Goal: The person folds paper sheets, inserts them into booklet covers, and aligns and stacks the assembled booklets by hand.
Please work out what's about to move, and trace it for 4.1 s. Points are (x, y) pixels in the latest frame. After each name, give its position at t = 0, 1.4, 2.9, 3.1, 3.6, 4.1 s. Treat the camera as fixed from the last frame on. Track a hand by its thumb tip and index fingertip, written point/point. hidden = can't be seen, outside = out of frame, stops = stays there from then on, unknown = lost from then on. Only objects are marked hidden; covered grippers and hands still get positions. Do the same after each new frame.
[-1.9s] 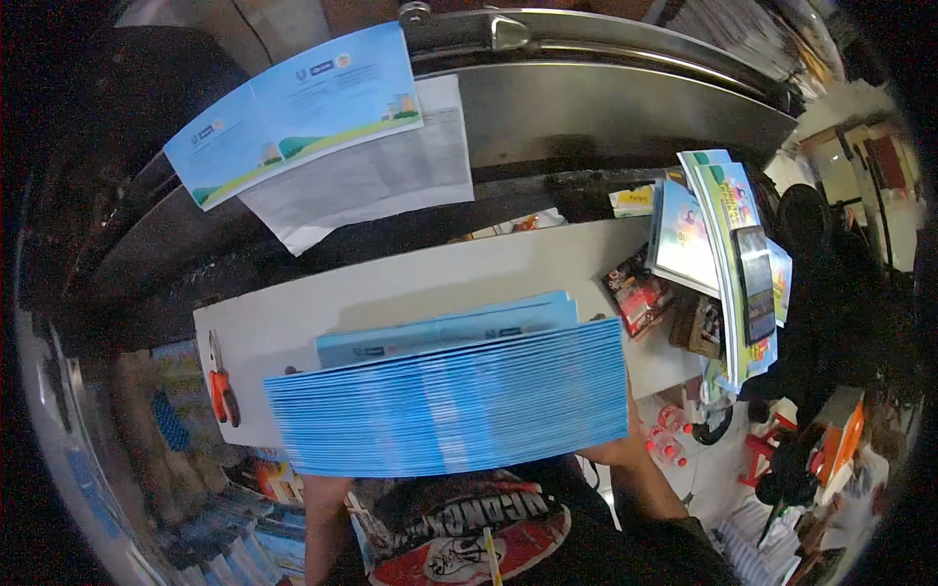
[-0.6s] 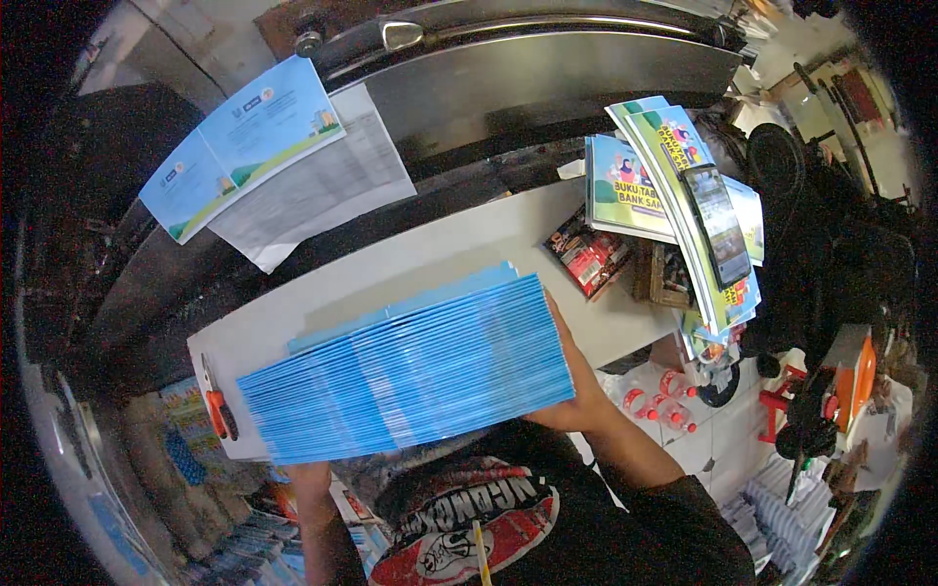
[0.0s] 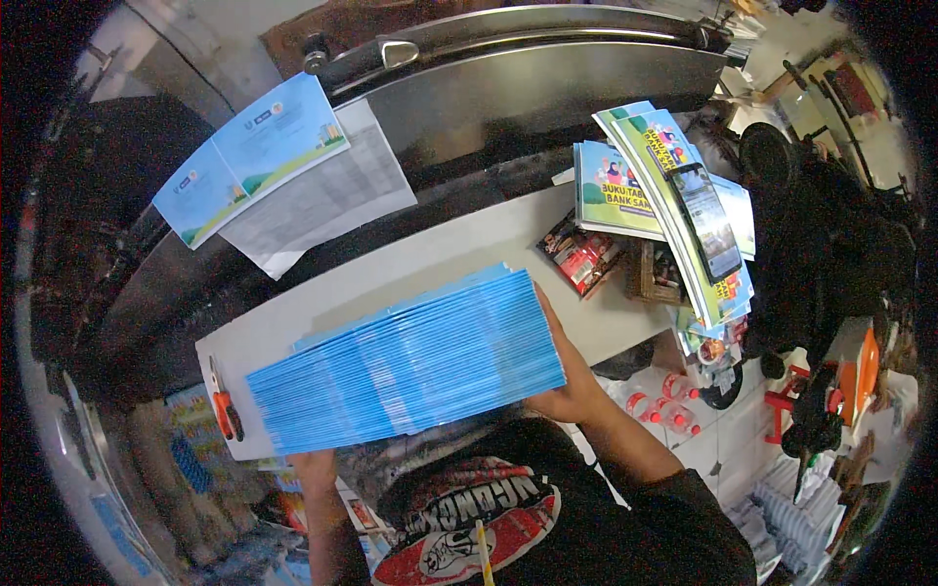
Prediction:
thick stack of blue booklets: (407, 363) (476, 391) (393, 401) (387, 396) (384, 389) (342, 380)
left hand: (319, 423)/(304, 405) (385, 378)/(358, 315) (354, 475)/(324, 439) (340, 460)/(320, 442) (335, 449)/(320, 433) (290, 422)/(261, 398)
right hand: (509, 393)/(534, 284) (565, 437)/(576, 388) (495, 425)/(489, 305) (486, 417)/(486, 309) (482, 413)/(483, 302) (442, 366)/(459, 305)

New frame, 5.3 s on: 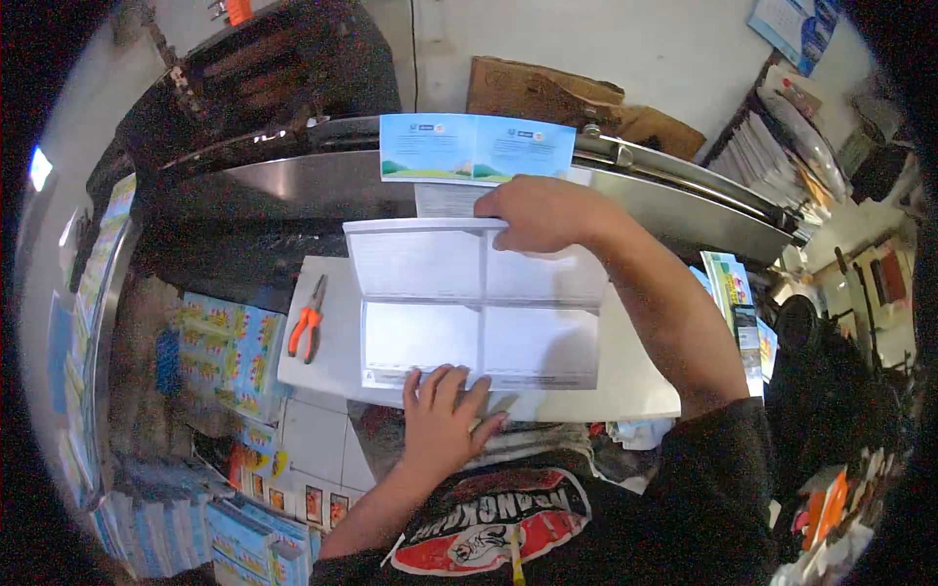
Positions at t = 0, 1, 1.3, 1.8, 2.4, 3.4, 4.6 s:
blue booklet: (478, 300) (419, 335) (422, 324) (449, 134) (417, 155) stops
blue booklet: hidden hidden hidden hidden hidden (383, 357) (243, 173)
left hand: (500, 419)/(486, 383) (408, 398)/(344, 357) (428, 388)/(372, 332) (429, 393)/(379, 336) unknown
right hand: (506, 242)/(494, 222) (520, 284)/(509, 264) (528, 269)/(513, 252) (551, 97)/(543, 78) (486, 339)/(473, 280) (528, 359)/(511, 334) (518, 380)/(498, 353)

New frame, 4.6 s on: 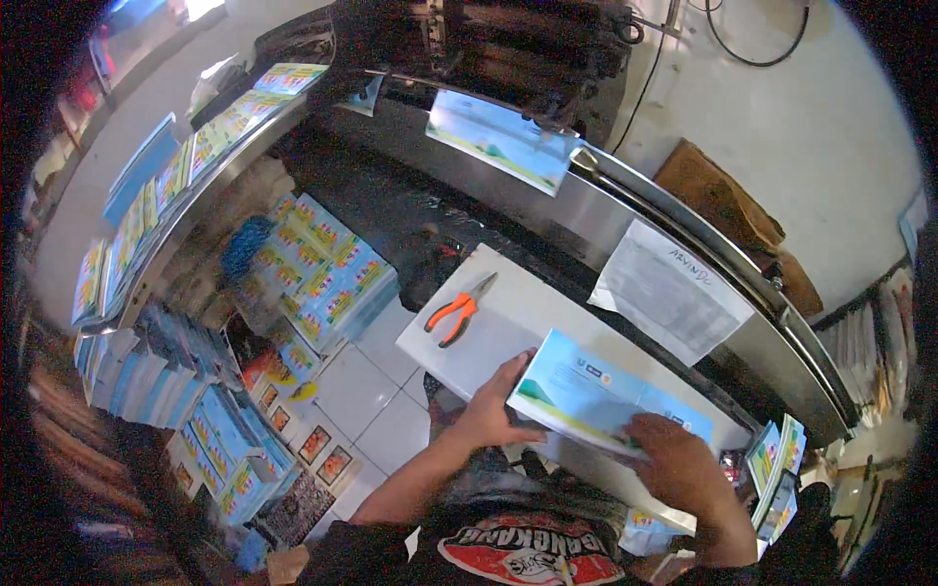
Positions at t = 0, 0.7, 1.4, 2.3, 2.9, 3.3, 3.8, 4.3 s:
blue booklet: (613, 398) (663, 215) (465, 141) (465, 141) (465, 141) hidden hidden hidden
blue booklet: hidden hidden (587, 397) (469, 137) stops
blue booklet: hidden hidden hidden hidden (601, 395) (704, 134) (653, 229) (653, 229)
right hand: (641, 458)/(636, 428) (679, 258)/(671, 233) (660, 447)/(656, 414) (644, 348)/(648, 322) (663, 438)/(659, 413) (757, 199)/(745, 159) (632, 407)/(645, 364) (682, 415)/(676, 389)

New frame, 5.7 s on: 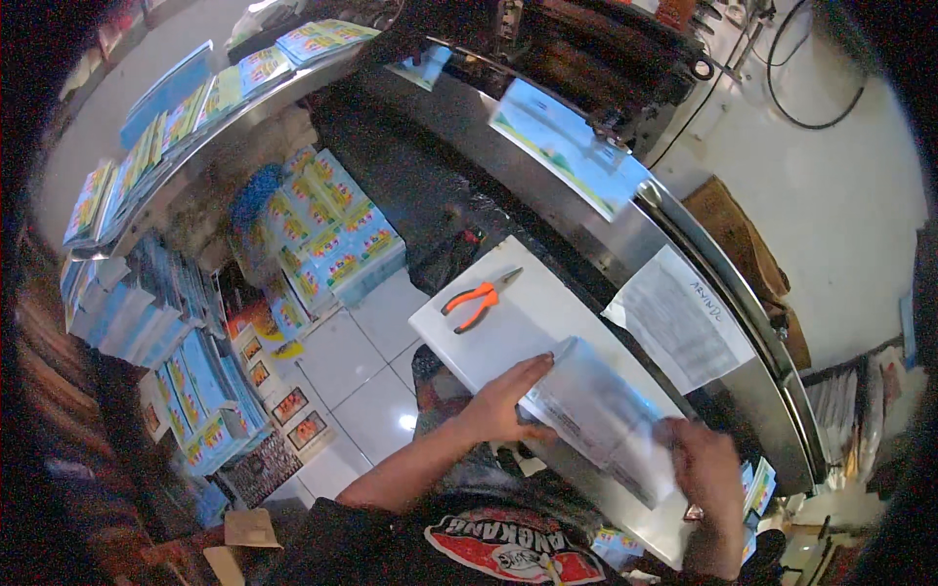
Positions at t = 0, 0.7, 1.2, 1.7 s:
blue booklet: (608, 413) (681, 244) (666, 233) (666, 233)
right hand: (669, 450)/(671, 424) (684, 297)/(680, 275) (601, 486)/(630, 447) (670, 449)/(674, 424)

